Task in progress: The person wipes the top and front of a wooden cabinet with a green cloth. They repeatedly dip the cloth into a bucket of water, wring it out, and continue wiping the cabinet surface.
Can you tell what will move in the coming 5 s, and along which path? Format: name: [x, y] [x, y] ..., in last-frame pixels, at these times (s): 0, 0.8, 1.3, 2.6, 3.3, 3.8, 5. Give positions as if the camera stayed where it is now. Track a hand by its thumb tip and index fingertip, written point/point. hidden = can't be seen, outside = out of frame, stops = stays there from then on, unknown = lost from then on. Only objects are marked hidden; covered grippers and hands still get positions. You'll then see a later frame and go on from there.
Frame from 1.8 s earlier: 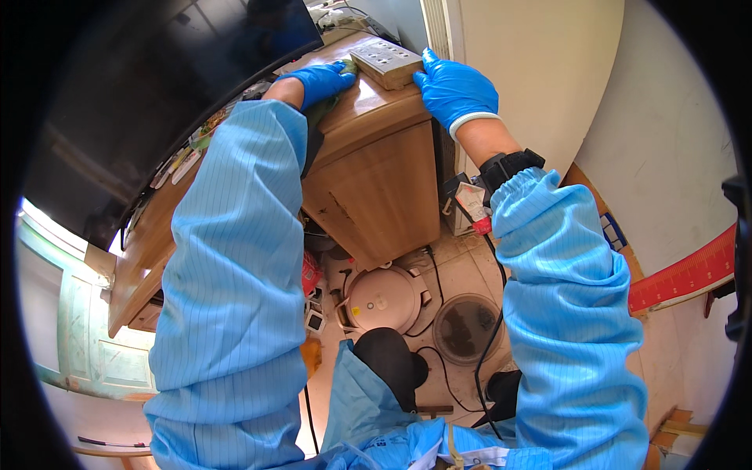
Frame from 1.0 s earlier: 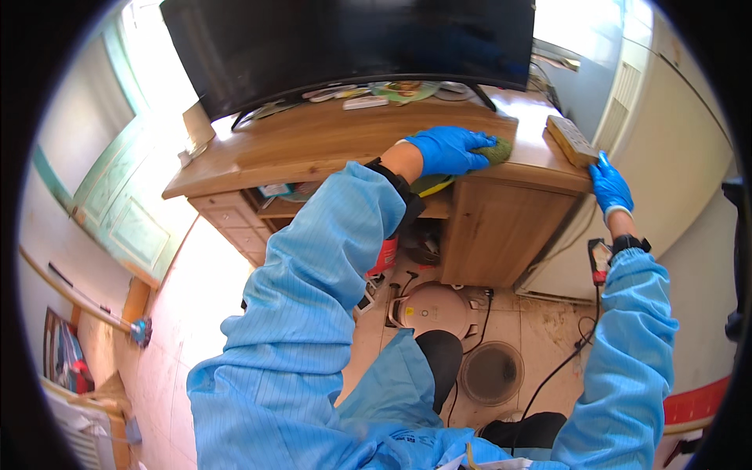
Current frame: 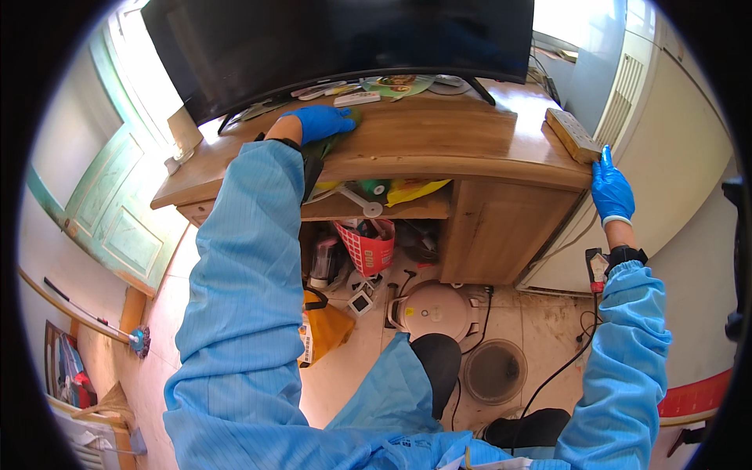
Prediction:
green cloth: [334, 133] [472, 114] [498, 165] [480, 154] [481, 157] [531, 167] [530, 167]
left hand: [348, 126]/[341, 114] [483, 120]/[481, 105] [470, 183]/[508, 161] [529, 176]/[560, 168] [525, 174]/[555, 165] [579, 182]/[600, 173] [570, 186]/[594, 179]
right hand: [595, 162]/[604, 147] [594, 161]/[603, 148] [592, 160]/[600, 147] [593, 162]/[597, 146] [597, 148]/[591, 156] [593, 147]/[591, 148] [620, 250]/[634, 232]

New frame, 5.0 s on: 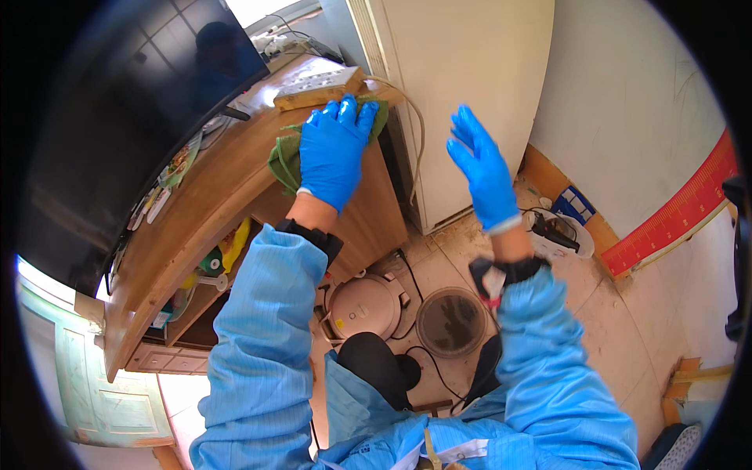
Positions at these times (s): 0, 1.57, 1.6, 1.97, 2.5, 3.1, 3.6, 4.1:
green cloth: [291, 153] [217, 231] [214, 235] [172, 268] [155, 309] [136, 324] [149, 322] [152, 297]
left hand: [349, 132]/[369, 104] [206, 248]/[216, 223] [201, 252]/[210, 227] [178, 290]/[164, 263] [146, 299]/[133, 292] [120, 309]/[117, 312] [132, 306]/[123, 305] [162, 303]/[140, 289]
right hand: [453, 147]/[464, 114] [438, 252]/[440, 233] [437, 252]/[439, 233] [424, 255]/[424, 235] [453, 278]/[453, 258] [458, 264]/[455, 248] [485, 253]/[474, 246] [488, 254]/[476, 246]

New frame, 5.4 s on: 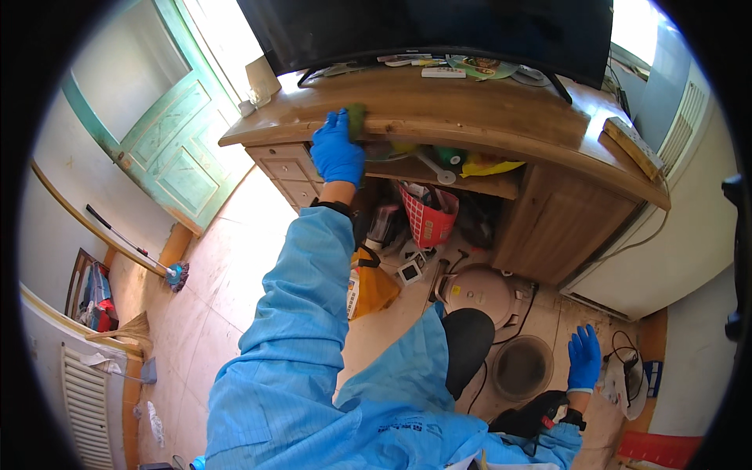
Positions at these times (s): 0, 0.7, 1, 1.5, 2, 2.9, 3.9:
green cloth: [354, 123] [502, 139] [493, 135] [440, 92] [457, 90] [478, 87] [466, 77]
left hand: [348, 141]/[345, 110] [485, 156]/[497, 123] [474, 111]/[468, 89] [438, 79]/[440, 63] [464, 98]/[438, 79] [477, 87]/[455, 76] [465, 86]/[458, 70]

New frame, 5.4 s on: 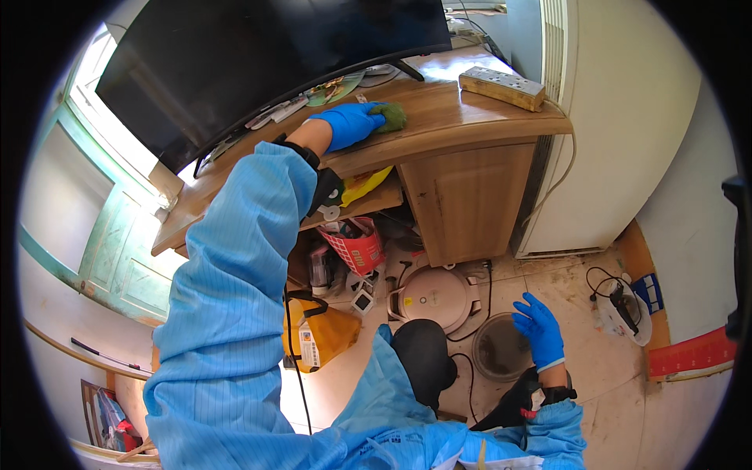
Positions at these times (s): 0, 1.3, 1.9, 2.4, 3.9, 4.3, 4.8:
green cloth: [388, 117] [301, 127] [252, 173] [384, 142] [266, 189] [325, 169] [242, 204]
left hand: [384, 118]/[383, 113] [297, 134]/[289, 131] [253, 182]/[246, 170] [402, 155]/[393, 118] [286, 198]/[276, 169] [336, 192]/[327, 152] [245, 214]/[231, 186]
right hand: [534, 306]/[527, 295] [556, 313]/[550, 305] [551, 309]/[543, 299] [547, 306]/[538, 296] [535, 305]/[527, 297] [534, 309]/[527, 303] [534, 311]/[528, 305]

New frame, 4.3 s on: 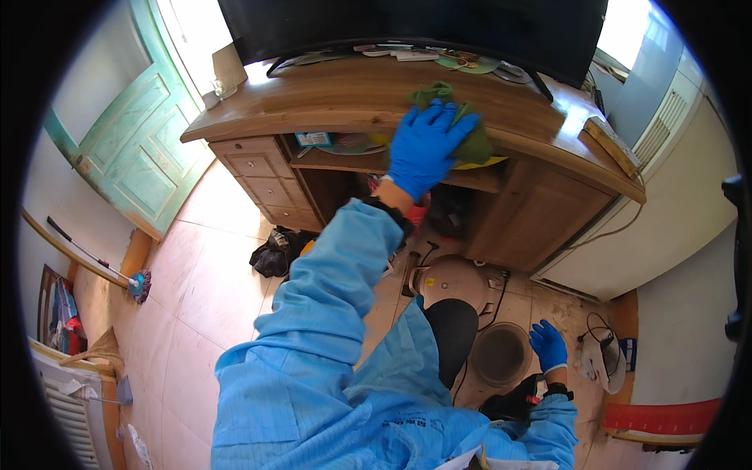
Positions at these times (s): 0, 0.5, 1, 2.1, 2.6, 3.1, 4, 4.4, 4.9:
green cloth: [461, 129] [338, 119] [393, 118] [552, 309] [542, 302] [543, 250] [527, 210] [558, 212] [554, 235]
left hand: [454, 155]/[476, 117] [334, 131]/[339, 95] [388, 133]/[396, 100] [567, 272]/[566, 287] [556, 298]/[547, 293] [529, 226]/[518, 220] [456, 166]/[466, 168] [482, 169]/[489, 167] [480, 166]/[485, 163]
right hand: [549, 327]/[542, 320] [551, 329]/[544, 323] [544, 320]/[537, 311] [568, 323]/[555, 314] [543, 309]/[551, 293] [556, 243]/[562, 234] [519, 206]/[536, 196] [556, 217]/[556, 199] [561, 224]/[577, 215]

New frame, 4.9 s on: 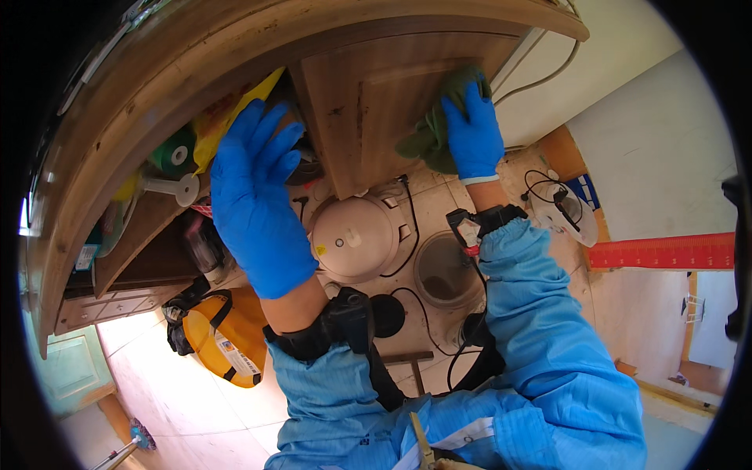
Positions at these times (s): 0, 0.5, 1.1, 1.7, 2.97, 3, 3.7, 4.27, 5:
green cloth: [441, 123] [421, 172] [373, 212] [357, 201] [476, 84] [467, 85] [345, 76] [345, 89] [350, 79]
left hand: [223, 139]/[249, 110] [222, 152]/[244, 122] [223, 161]/[246, 122] [155, 198]/[184, 144] [145, 196]/[173, 149] [145, 196]/[173, 149] [122, 225]/[147, 175] [128, 226]/[148, 177] [271, 172]/[272, 177]
right hand: [444, 103]/[465, 80] [419, 164]/[432, 152] [380, 186]/[380, 181] [358, 174]/[357, 171] [492, 47]/[515, 39] [486, 46]/[510, 38] [326, 99]/[343, 43] [351, 121]/[309, 92] [375, 107]/[323, 74]

